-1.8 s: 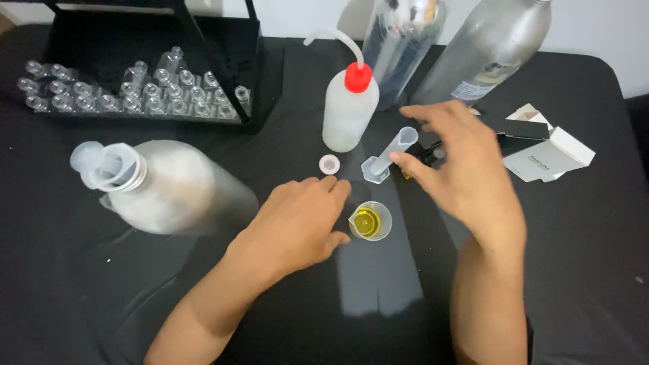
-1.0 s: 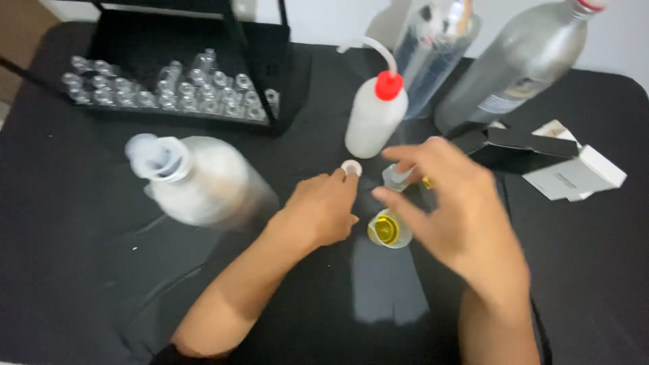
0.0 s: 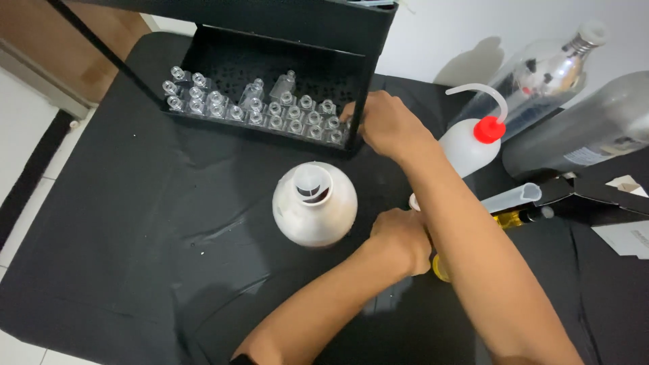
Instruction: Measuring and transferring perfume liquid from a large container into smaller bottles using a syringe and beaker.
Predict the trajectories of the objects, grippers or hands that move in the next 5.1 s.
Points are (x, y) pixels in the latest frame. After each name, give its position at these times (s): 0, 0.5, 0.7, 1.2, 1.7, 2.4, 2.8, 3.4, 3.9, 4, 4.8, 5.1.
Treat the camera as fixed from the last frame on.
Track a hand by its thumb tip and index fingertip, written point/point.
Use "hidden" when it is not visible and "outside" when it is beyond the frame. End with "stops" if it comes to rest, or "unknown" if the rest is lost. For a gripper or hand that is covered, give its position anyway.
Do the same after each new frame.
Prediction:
small clear glass perfume bottle: (348, 124) (366, 122) (384, 151) (444, 249) (415, 269) (426, 259) (431, 259) stops
small clear plastic beaker: (440, 267) (440, 267) (440, 267) (440, 267) (440, 267) (470, 258) (476, 261) (477, 255) (474, 255) (476, 256) (477, 254) (480, 250)
left hand: (416, 253)/(407, 248) (417, 248)/(409, 234) (418, 247)/(412, 217) (418, 282)/(418, 211) (427, 283)/(428, 263) (433, 271)/(433, 255) (431, 272)/(426, 259) (435, 271)/(429, 256) stops
right hand: (358, 118)/(346, 128) (378, 115)/(377, 122) (399, 140)/(398, 142) (464, 258)/(466, 244) (438, 289)/(454, 247) (455, 275)/(516, 229) (458, 275)/(515, 238) (461, 267)/(520, 227) (459, 266)/(518, 225) (458, 265)/(516, 225) (460, 262)/(513, 227) (463, 261)/(514, 229)

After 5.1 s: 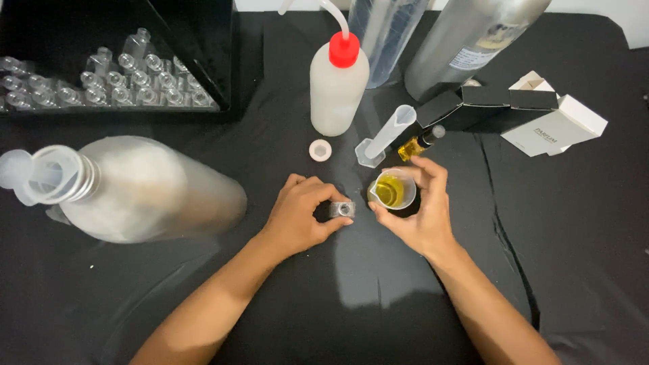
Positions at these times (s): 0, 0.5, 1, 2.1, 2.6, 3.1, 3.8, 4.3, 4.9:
small clear plastic beaker: (392, 189) (396, 187) (388, 186) (377, 197) (377, 198) (375, 201) (382, 197) (389, 195) (383, 195)
right hand: (372, 206)/(412, 160) (374, 196)/(396, 167) (365, 190)/(393, 168) (361, 196)/(382, 178) (361, 198)/(382, 179) (360, 197)/(380, 180) (362, 199)/(389, 175) (370, 197)/(394, 173) (363, 200)/(393, 168)

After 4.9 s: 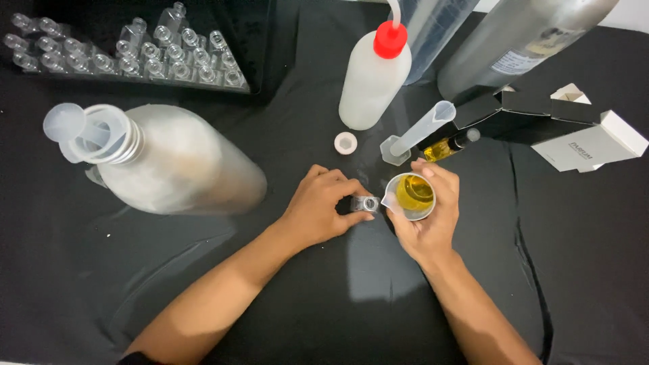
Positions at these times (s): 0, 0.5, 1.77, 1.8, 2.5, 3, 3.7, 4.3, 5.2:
right hand: (389, 198)/(425, 168) (383, 196)/(410, 170) (389, 195)/(409, 171) (390, 195)/(409, 172) (388, 198)/(405, 176) (390, 197)/(407, 175) (392, 197)/(408, 177) (391, 197)/(406, 178) (392, 196)/(403, 180)

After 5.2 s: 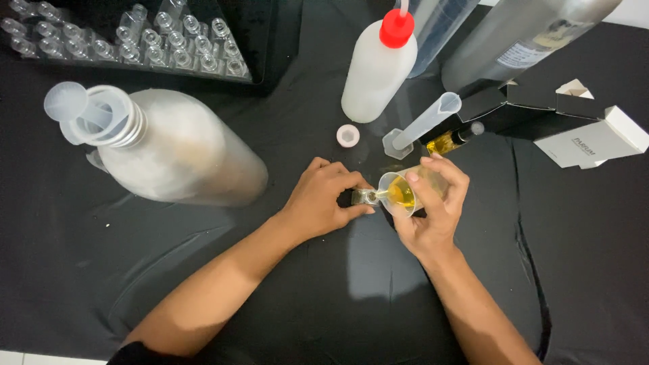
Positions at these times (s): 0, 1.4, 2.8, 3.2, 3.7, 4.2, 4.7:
right hand: (394, 189)/(406, 173) (395, 190)/(405, 175) (393, 190)/(409, 167) (385, 189)/(419, 163) (394, 188)/(415, 171) (392, 193)/(411, 176) (390, 199)/(410, 174)

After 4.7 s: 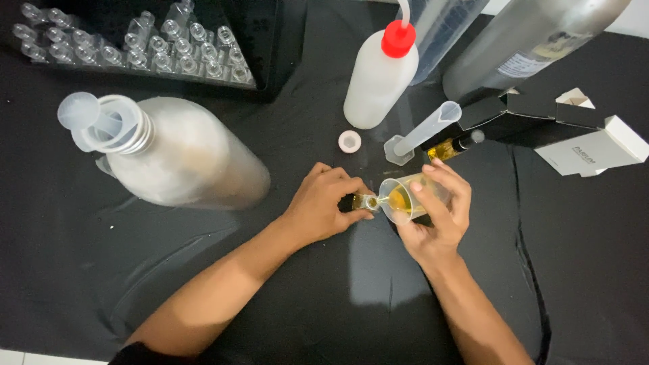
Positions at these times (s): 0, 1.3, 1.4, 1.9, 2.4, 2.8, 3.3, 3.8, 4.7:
right hand: (391, 205)/(411, 181) (390, 201)/(405, 184) (390, 198)/(404, 185) (394, 196)/(403, 187) (396, 195)/(404, 187) (396, 194)/(402, 188) (397, 195)/(400, 191) stops

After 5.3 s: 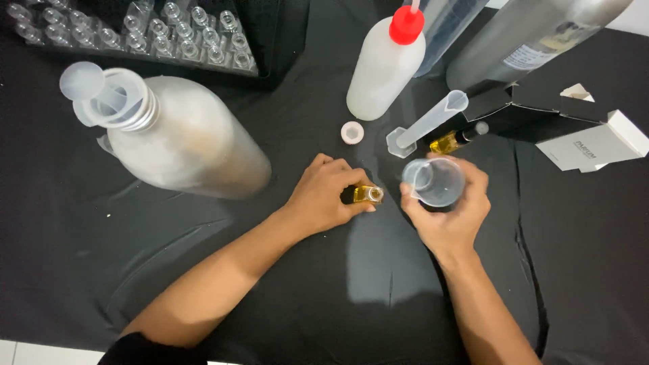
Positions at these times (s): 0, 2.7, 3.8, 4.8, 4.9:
small clear plastic beaker: (434, 181) (415, 174) hidden hidden hidden
black spray cap with dip tube: hidden hidden (405, 166) (384, 178) (383, 179)

